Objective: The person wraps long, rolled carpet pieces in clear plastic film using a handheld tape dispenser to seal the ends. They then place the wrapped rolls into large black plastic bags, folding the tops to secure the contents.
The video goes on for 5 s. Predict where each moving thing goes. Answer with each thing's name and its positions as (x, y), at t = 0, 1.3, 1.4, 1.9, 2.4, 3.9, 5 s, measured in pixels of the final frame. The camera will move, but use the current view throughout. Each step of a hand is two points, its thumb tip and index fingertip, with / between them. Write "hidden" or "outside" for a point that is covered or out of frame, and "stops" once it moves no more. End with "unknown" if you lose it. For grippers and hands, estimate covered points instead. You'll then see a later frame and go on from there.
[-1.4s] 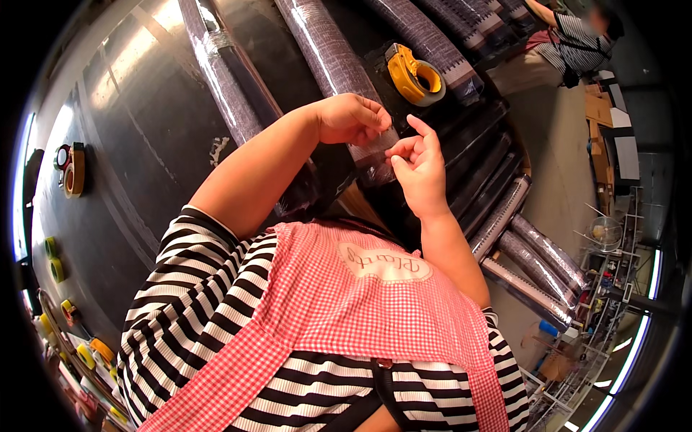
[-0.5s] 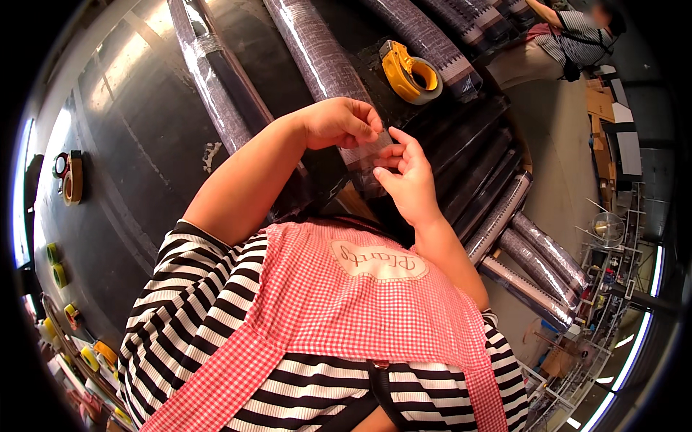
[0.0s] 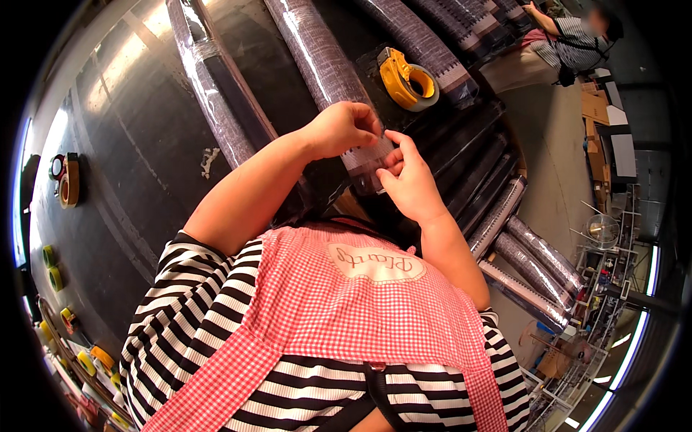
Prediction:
yellow tape dispenser: (408, 80) (408, 80) (408, 80) (408, 80) (408, 80) (411, 79) (454, 146)
plastic-wrapped carpet roll: (318, 59) (324, 69) (327, 70) (328, 60) (323, 58) (273, 25) (273, 25)
left hand: (373, 141)/(374, 135) (380, 135)/(369, 105) (380, 128)/(370, 104) (374, 121)/(368, 106) (369, 123)/(363, 108) (347, 97)/(341, 76) (413, 67)/(411, 72)
right hand: (380, 173)/(385, 137) (383, 196)/(403, 176) (386, 208)/(400, 191) (354, 175)/(383, 134) (379, 174)/(395, 132) (385, 97)/(400, 94) (452, 180)/(444, 157)

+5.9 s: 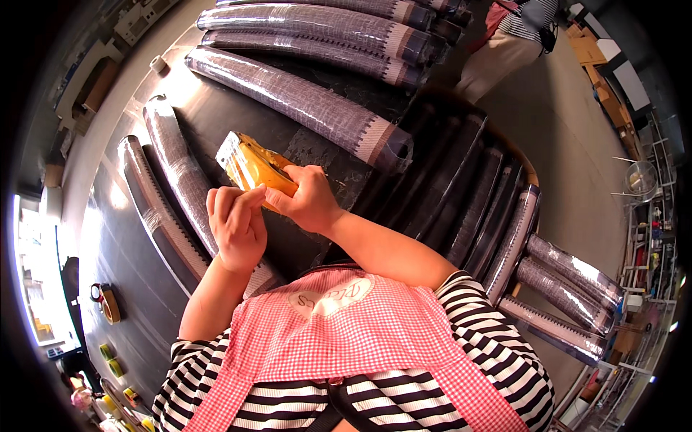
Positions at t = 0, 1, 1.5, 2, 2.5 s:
yellow tape dispenser: (257, 167) (302, 166) stops
plastic-wrapped carpet roll: (297, 99) (297, 99) (297, 99) (297, 99) (315, 99)
strip of clear tape: hidden (362, 208) (396, 161) (394, 149) (389, 149)
left hand: (264, 203)/(270, 196) (346, 179)/(361, 183) (369, 147)/(371, 141) (377, 138)/(375, 131) (378, 146)/(369, 127)
right hand: (266, 188)/(283, 187) (386, 196)/(351, 185) (415, 182)/(421, 168) (409, 158)/(418, 149) (395, 156)/(403, 149)

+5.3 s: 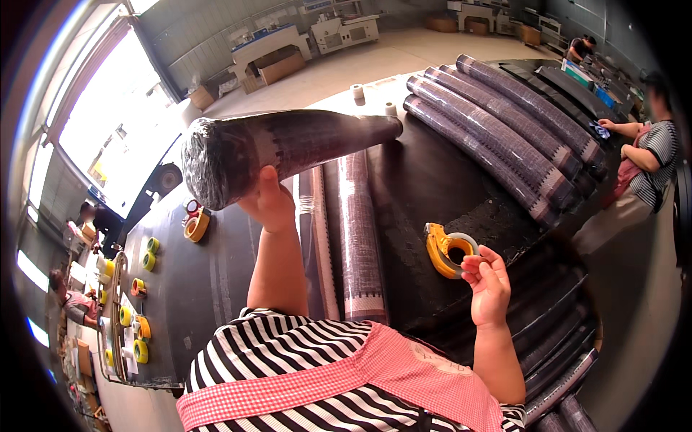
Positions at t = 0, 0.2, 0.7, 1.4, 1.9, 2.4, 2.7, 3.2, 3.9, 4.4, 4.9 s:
plastic-wrapped carpet roll: (357, 221) (357, 221) (357, 221) (357, 221) (357, 221) (357, 221) (345, 201) (371, 205) (351, 196) (332, 187) (297, 161)
plastic-wrapped carpet roll: (287, 143) (341, 158) (475, 201) (493, 215) (548, 272) (474, 182) (450, 182) (454, 192) (461, 194) (410, 176) hidden
left hand: (269, 165)/(234, 144) (363, 199)/(315, 149) (530, 310)/(560, 282) (458, 162)/(437, 170) (518, 314)/(539, 260) (448, 164)/(448, 161) (383, 211)/(359, 188) (400, 214)/(376, 199) unknown
right hand: (485, 264)/(482, 249) (484, 279)/(490, 252) (540, 296)/(540, 270) (564, 343)/(554, 327) (574, 393)/(584, 368) (574, 305)/(563, 287) (542, 298)/(520, 276) (539, 280)/(548, 267) (541, 279)/(547, 269) (491, 225)/(498, 222) (475, 227)/(466, 196)

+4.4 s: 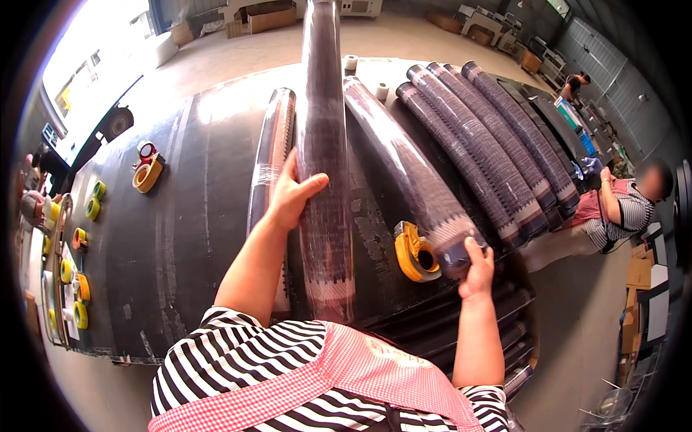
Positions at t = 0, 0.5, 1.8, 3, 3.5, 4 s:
yellow tape dispenser: (416, 253) (416, 253) (416, 253) (425, 340) (404, 394) (395, 380)
plastic-wrapped carpet roll: (323, 167) (323, 136) (354, 223) (385, 261) (385, 261) (376, 260)
plastic-wrapped carpet roll: (405, 173) hidden (300, 197) stops
left hand: (326, 177)/(317, 151) (312, 163)/(313, 72) (357, 232)/(374, 231) (430, 304)/(428, 307) (374, 282)/(373, 282) (379, 287)/(387, 254)
right hand: (469, 240)/(473, 237) (475, 250)/(465, 214) (437, 299)/(439, 296) (426, 365)/(434, 349) (401, 410)/(410, 401) (396, 388)/(401, 391)

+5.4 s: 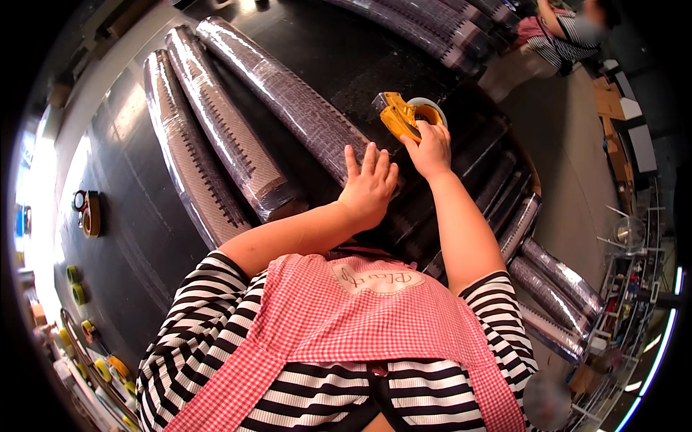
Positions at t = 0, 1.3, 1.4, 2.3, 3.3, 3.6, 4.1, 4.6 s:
yellow tape dispenser: (411, 118) (381, 106) stops
plastic-wrapped carpet roll: (294, 108) (238, 98) (234, 92) (218, 81) stops
plastic-wrapped carpet roll: hidden outside outside outside outside (339, 36) (299, 47) (308, 69)
left hand: (382, 202)/(393, 163) (352, 164)/(335, 146) (338, 149)/(319, 135) (277, 163)/(282, 145) (303, 30)/(332, 50) (280, 4)/outside (236, 11)/outside (349, 123)/(341, 99)
right hand: (405, 137)/(415, 127) (374, 181)/(347, 184) (362, 169)/(330, 179) (468, 58)/(503, 50) (412, 80)/(483, 66) (379, 116)/(518, 77) (333, 160)/(492, 90) (453, 228)/(455, 205)

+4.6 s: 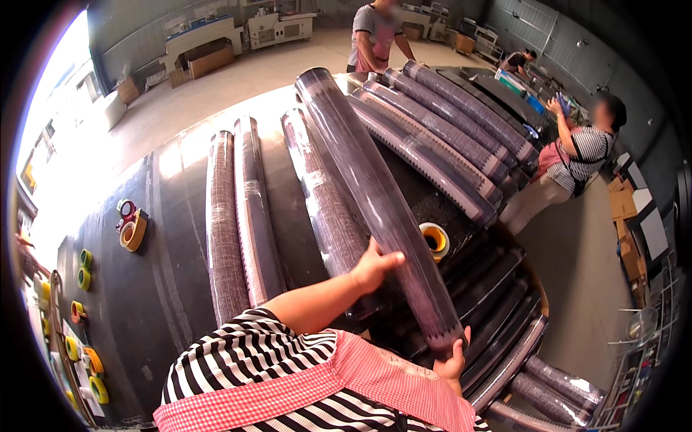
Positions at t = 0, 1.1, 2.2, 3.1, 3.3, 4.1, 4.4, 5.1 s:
plastic-wrapped carpet roll: (378, 205) (395, 216) (335, 207) (334, 202) (328, 198) stops
plastic-wrapped carpet roll: (422, 164) (422, 164) (424, 160) (420, 174) (415, 176) (387, 178) (449, 202) (370, 224)
left hand: (397, 252)/(392, 230) (403, 241)/(421, 243) (371, 248)/(371, 227) (379, 247)/(378, 227) (380, 243)/(379, 223) (397, 196)/(379, 180) (452, 265)/(464, 229) (345, 158)/(311, 139)
right hand: (463, 342)/(467, 324) (475, 374)/(469, 354) (475, 227)/(494, 197) (497, 237)/(472, 248) (494, 242)/(466, 250) (449, 304)/(437, 286) (504, 348)/(498, 344) (445, 346)/(445, 329)

